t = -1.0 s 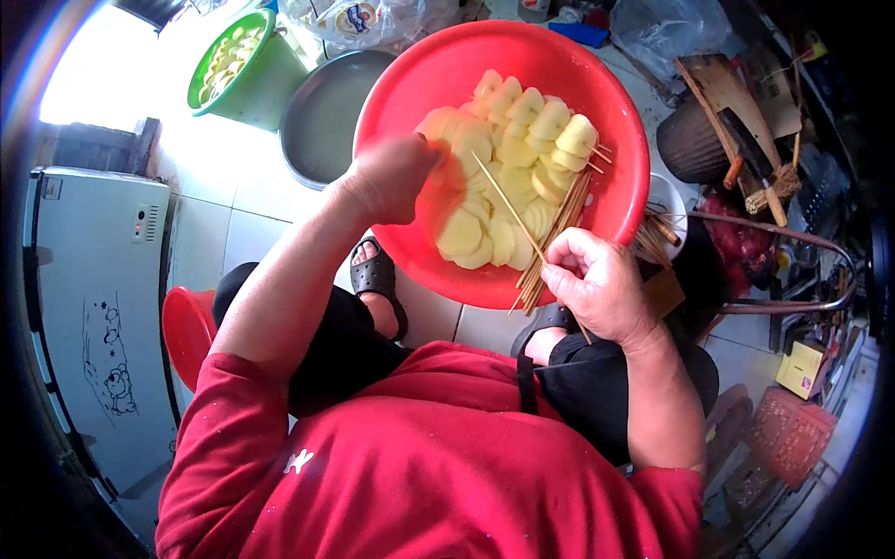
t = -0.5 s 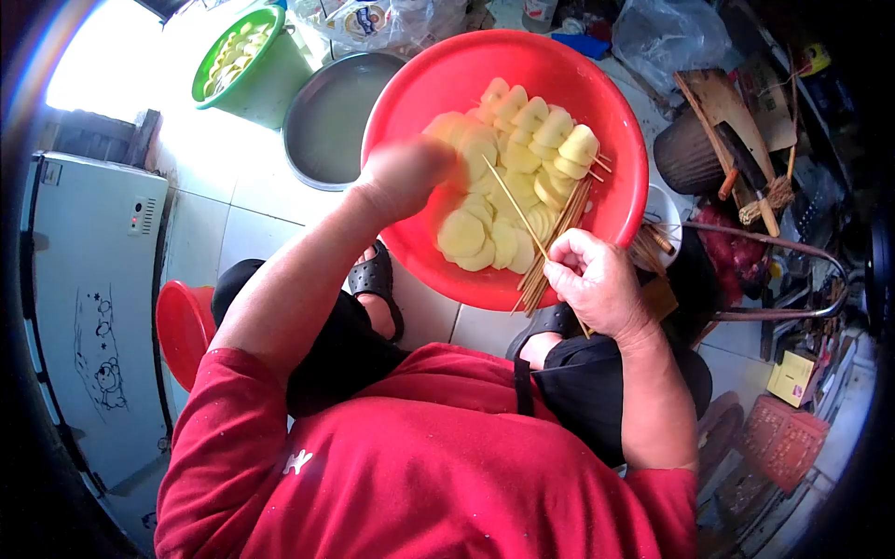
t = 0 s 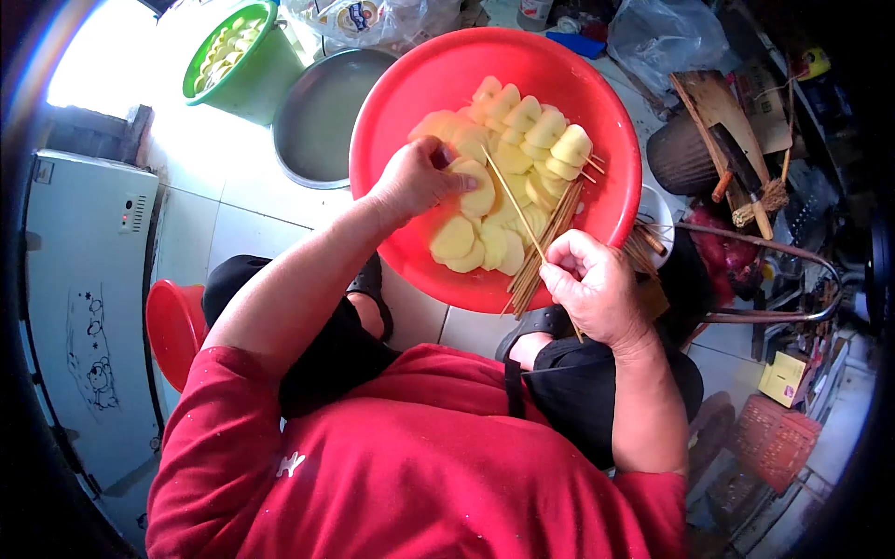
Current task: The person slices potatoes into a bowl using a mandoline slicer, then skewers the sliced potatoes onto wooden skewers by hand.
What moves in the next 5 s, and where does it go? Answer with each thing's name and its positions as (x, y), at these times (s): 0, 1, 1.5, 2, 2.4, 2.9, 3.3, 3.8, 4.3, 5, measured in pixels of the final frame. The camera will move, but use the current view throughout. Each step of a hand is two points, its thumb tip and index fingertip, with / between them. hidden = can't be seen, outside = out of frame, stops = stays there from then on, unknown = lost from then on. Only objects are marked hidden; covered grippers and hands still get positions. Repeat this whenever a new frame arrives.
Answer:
wooden skewer: (533, 240) (521, 235) (517, 231) (512, 215) (484, 179) (504, 180) (495, 184) (479, 195) (484, 195) (490, 190)
round potato slice: (471, 183) (449, 143) (462, 157) (495, 186) (465, 156) (525, 221) (521, 228) (517, 249) (522, 246) (523, 242)
round potato slice: hidden hidden hidden hidden hidden hidden hidden (396, 96) (407, 98) (475, 167)
left hand: (473, 183)/(454, 165) (444, 126)/(445, 121) (450, 136)/(456, 130) (483, 163)/(481, 166) (457, 136)/(460, 143) (472, 190)/(446, 175) (447, 176)/(442, 164) (386, 89)/(392, 84) (391, 94)/(401, 86) (461, 146)/(464, 155)
right hand: (547, 268)/(552, 267) (535, 262)/(538, 262) (530, 262)/(534, 261) (522, 243)/(524, 239) (522, 250)/(522, 244) (532, 240)/(532, 232) (529, 249)/(526, 238) (526, 269)/(521, 248) (531, 264)/(526, 247) (531, 262)/(526, 242)

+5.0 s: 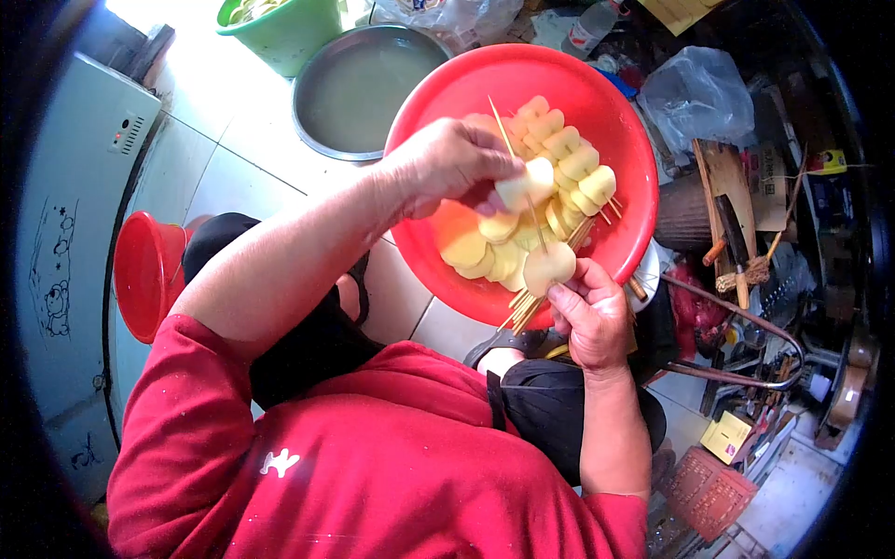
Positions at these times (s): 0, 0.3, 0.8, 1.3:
wooden skewer: (531, 210) (529, 194) (544, 194) (524, 208)
round potato slice: (526, 184) (541, 221) (552, 214) (534, 228)
round potato slice: hidden hidden (502, 195) (475, 105)
left hand: (520, 161)/(516, 170) (538, 199)/(528, 208) (496, 205)/(484, 188) (471, 97)/(472, 94)

